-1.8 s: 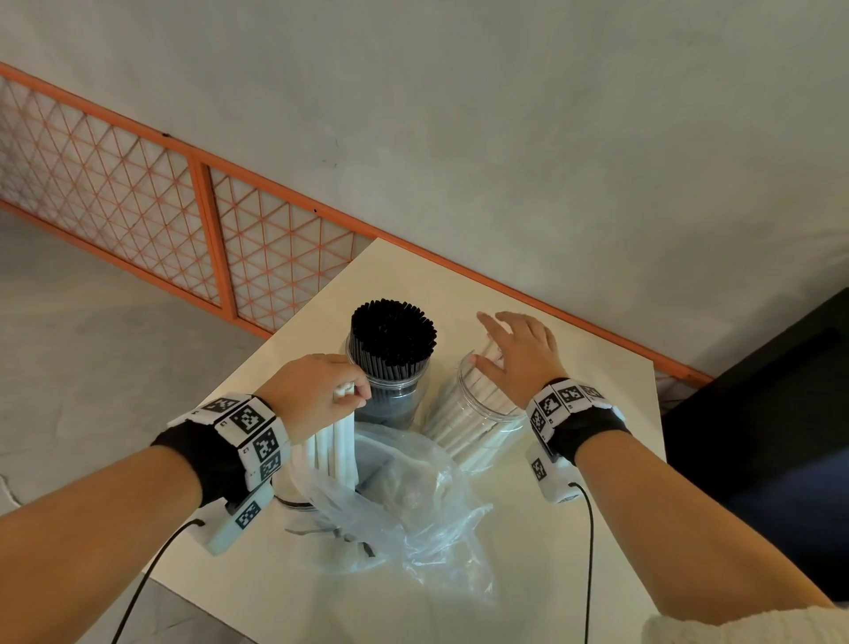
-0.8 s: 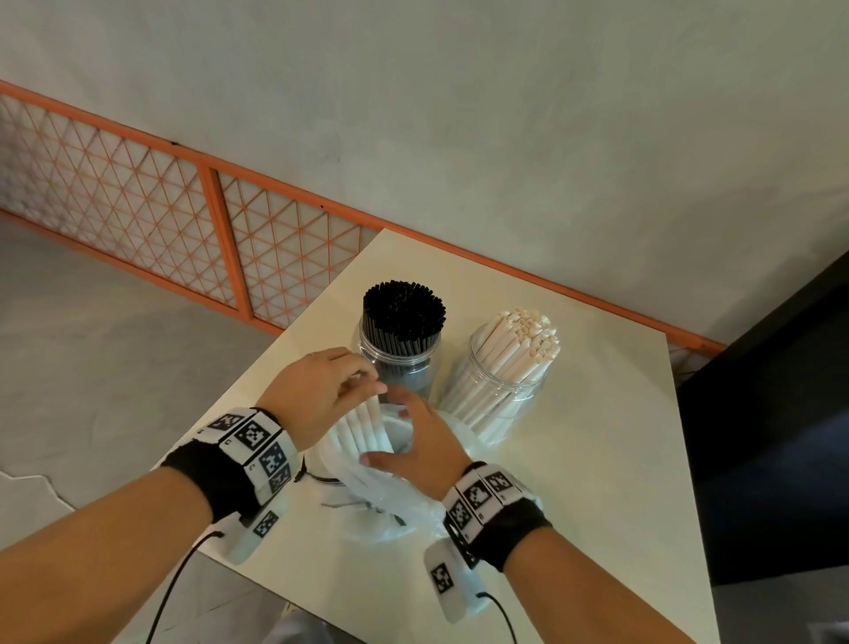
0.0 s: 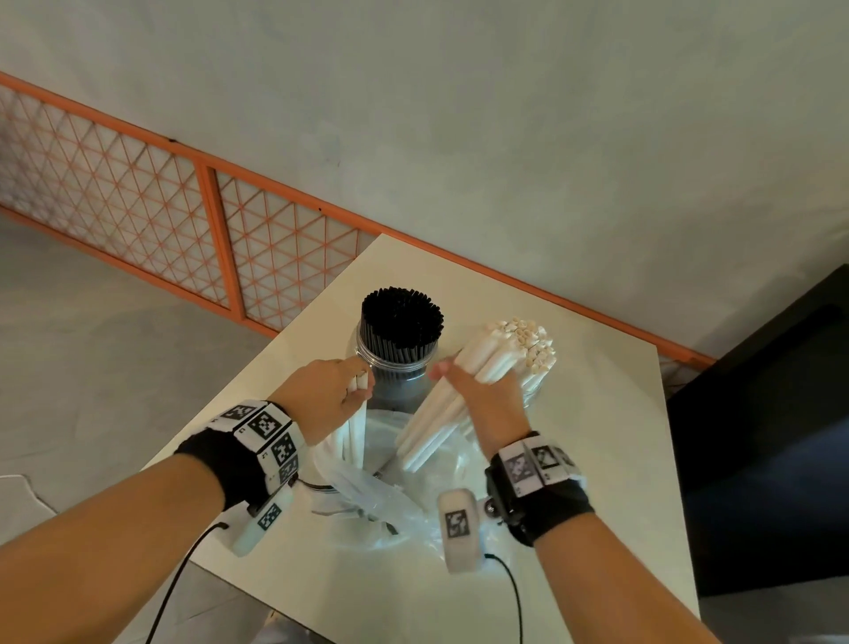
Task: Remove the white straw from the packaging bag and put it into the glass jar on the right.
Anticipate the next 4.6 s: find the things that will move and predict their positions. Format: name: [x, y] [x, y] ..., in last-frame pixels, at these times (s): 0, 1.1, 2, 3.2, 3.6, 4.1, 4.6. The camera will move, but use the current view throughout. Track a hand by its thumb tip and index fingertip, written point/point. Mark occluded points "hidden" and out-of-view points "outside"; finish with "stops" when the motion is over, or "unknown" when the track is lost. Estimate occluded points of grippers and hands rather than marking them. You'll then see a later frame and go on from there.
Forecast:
bunch of white wrapped straws: [454, 401] [492, 369] [492, 369] hidden hidden hidden hidden
bunch of white wrapped straws: [352, 433] [353, 429] [351, 430] [350, 428] [343, 426] [380, 403] [461, 436]
clear plastic packaging bag: [405, 491] [405, 491] [405, 491] [405, 491] [405, 491] [405, 491] [395, 464]
left hand: [368, 385]/[369, 382] [374, 379]/[370, 370] [369, 379]/[366, 370] [367, 379]/[364, 365] [363, 375]/[352, 367] [330, 341]/[334, 350] [348, 451]/[344, 413]
right hand: [435, 368]/[437, 369] [536, 388]/[567, 376] [523, 357]/[562, 327] [471, 341]/[480, 312] [363, 416]/[381, 367] [351, 400]/[359, 401] [422, 452]/[430, 454]

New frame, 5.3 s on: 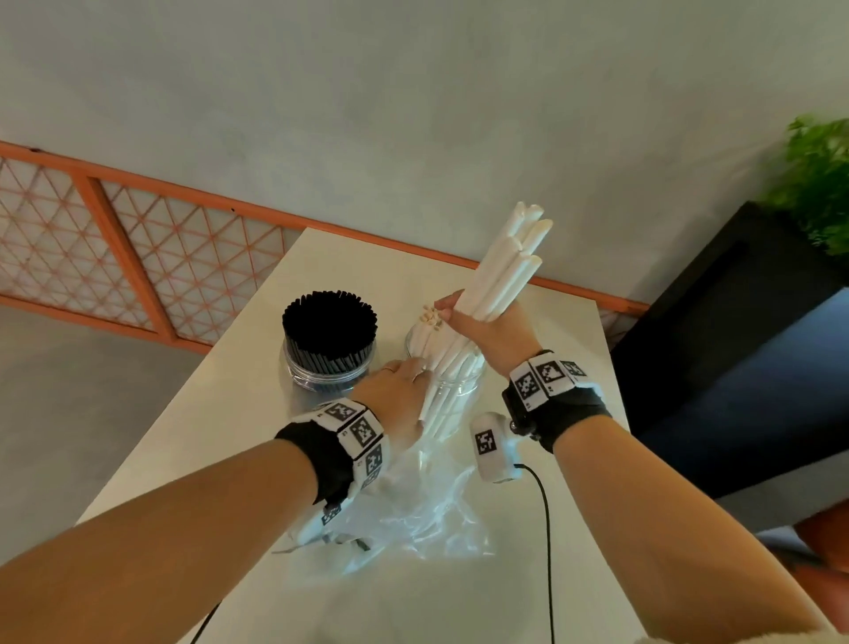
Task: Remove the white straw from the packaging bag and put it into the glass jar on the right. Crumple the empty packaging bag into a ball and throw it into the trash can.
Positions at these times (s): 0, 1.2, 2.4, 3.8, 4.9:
clear plastic packaging bag: [418, 505] [418, 505] [418, 505] [418, 505] [405, 492]
left hand: [424, 415]/[431, 362] [450, 330]/[451, 283] [450, 312]/[436, 298] [291, 432]/[296, 417] [333, 432]/[321, 445]
right hand: [441, 312]/[443, 305] [435, 351]/[494, 293] [440, 341]/[489, 296] [459, 443]/[460, 421] [478, 476]/[488, 474]

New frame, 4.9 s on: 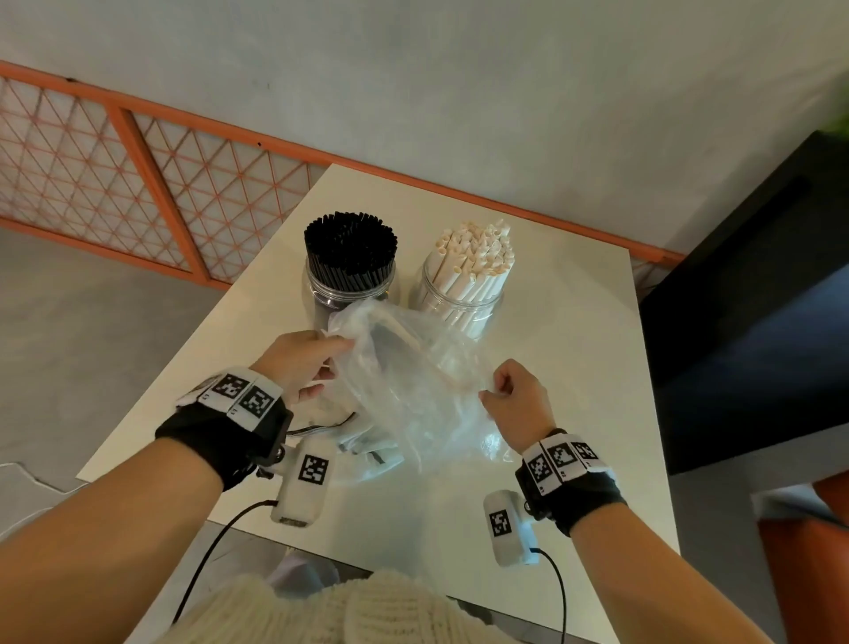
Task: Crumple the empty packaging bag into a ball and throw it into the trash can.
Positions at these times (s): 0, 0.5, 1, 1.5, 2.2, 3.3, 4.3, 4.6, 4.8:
clear plastic packaging bag: [414, 378] [430, 358] [504, 350] [438, 370] [446, 312] [428, 288] [436, 294] [431, 318] [435, 281]
left hand: [351, 342]/[340, 353] [332, 341]/[328, 337] [366, 365]/[374, 330] [333, 337]/[331, 347] [324, 290]/[340, 300] [307, 314]/[315, 327] [329, 298]/[327, 297] [339, 304]/[338, 268] [332, 290]/[337, 267]
right hand: [490, 398]/[499, 393] [519, 367]/[539, 345] [398, 355]/[398, 319] [510, 271]/[523, 264] [494, 361]/[546, 291] [489, 382]/[516, 340] [520, 332]/[524, 321] [514, 341]/[547, 270] [522, 335]/[529, 300]

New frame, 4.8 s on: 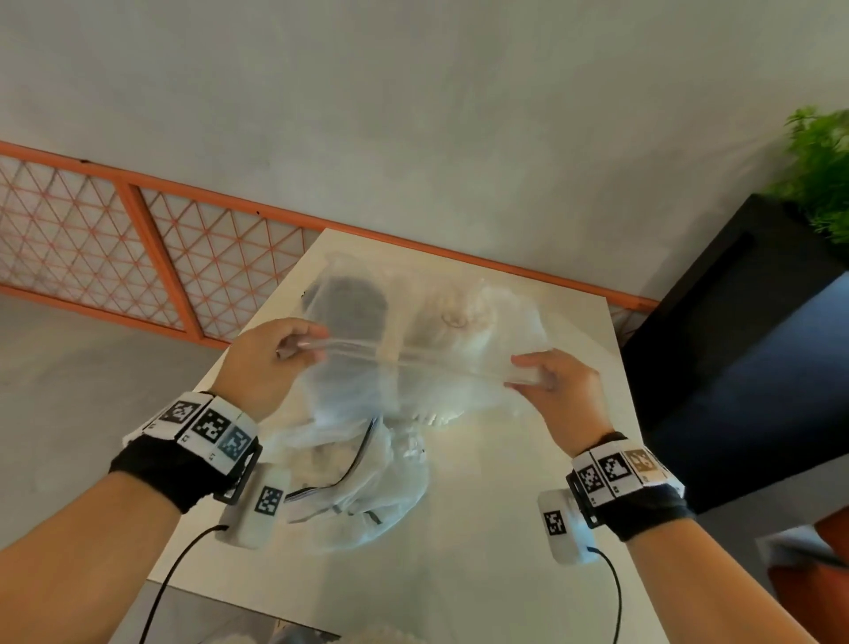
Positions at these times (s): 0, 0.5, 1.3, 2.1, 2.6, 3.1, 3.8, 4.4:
clear plastic packaging bag: [422, 348] [452, 303] [435, 327] [447, 354] [433, 354] [424, 354] [371, 360] [466, 469]
left hand: [328, 352]/[333, 331] [329, 320]/[351, 294] [377, 340]/[405, 325] [417, 351]/[425, 329] [449, 385]/[449, 368] [436, 384]/[438, 347] [419, 331]/[445, 353] [477, 494]/[503, 443]
right hand: [507, 387]/[511, 354] [503, 347]/[519, 339] [430, 367]/[451, 342] [460, 366]/[459, 338] [451, 340]/[455, 338] [451, 343]/[490, 269] [374, 391]/[410, 331] [504, 418]/[464, 405]

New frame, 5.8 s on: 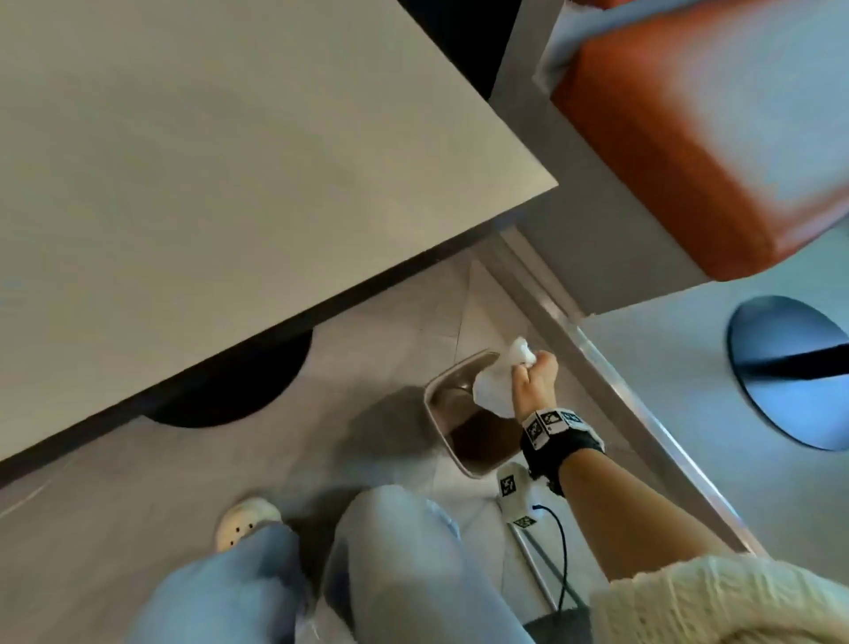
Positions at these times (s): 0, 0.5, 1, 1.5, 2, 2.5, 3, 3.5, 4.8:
clear plastic packaging bag: [499, 381] [471, 417] outside hidden hidden hidden hidden hidden hidden
right hand: [518, 356]/[533, 353] [488, 414]/[498, 391] [125, 512]/[152, 507] outside outside unknown

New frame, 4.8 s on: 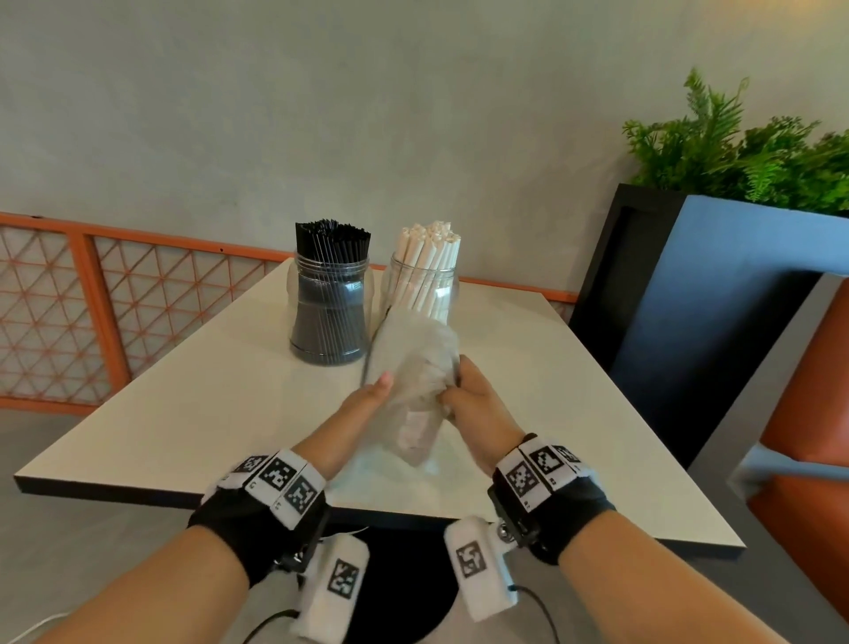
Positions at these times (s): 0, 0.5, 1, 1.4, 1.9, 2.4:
frosted plastic bag with black zipper: [413, 382] [431, 425] [450, 389] [425, 395] [464, 404] [530, 440]
left hand: [391, 370]/[403, 391] [410, 437]/[419, 416] [471, 426]/[481, 423] [424, 418]/[427, 402] [489, 405]/[467, 413] [520, 421]/[536, 444]
right hand: [435, 396]/[423, 382] [430, 455]/[422, 349] [454, 394]/[438, 396] [443, 448]/[478, 346] [479, 413]/[482, 404] [494, 466]/[524, 386]

